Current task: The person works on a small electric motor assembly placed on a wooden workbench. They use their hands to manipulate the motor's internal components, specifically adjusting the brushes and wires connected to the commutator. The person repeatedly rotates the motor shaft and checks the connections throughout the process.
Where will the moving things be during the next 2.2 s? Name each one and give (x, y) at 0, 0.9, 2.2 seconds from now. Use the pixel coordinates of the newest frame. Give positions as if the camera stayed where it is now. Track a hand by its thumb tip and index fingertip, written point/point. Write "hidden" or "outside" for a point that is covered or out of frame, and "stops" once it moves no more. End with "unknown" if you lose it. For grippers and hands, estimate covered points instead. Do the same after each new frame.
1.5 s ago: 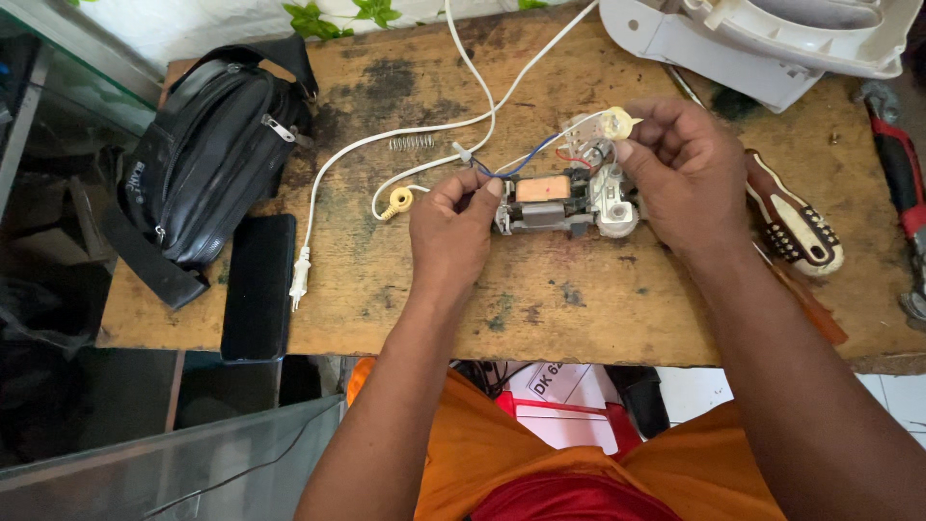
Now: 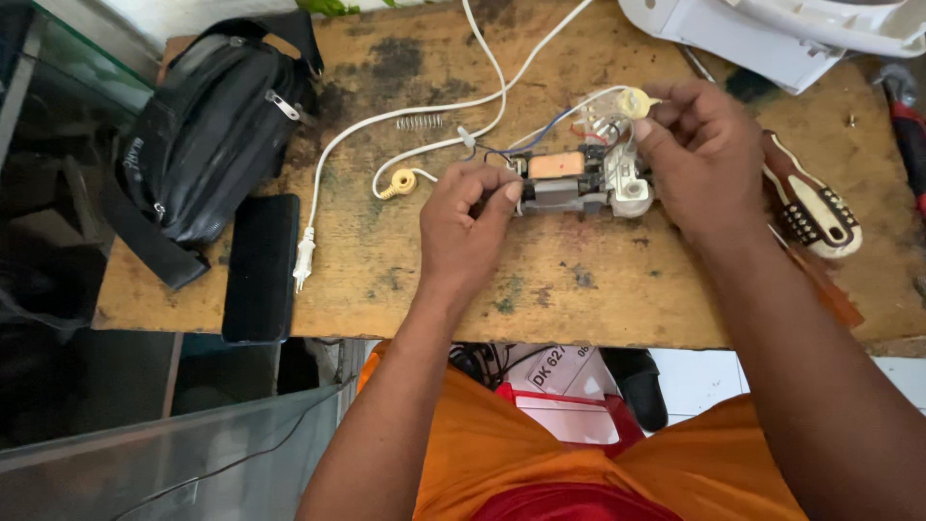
left hand: (512, 187)/(517, 186) (512, 191)/(515, 194) (504, 199)/(498, 143)
right hand: (638, 124)/(645, 92) (639, 125)/(650, 94) (644, 169)/(659, 130)

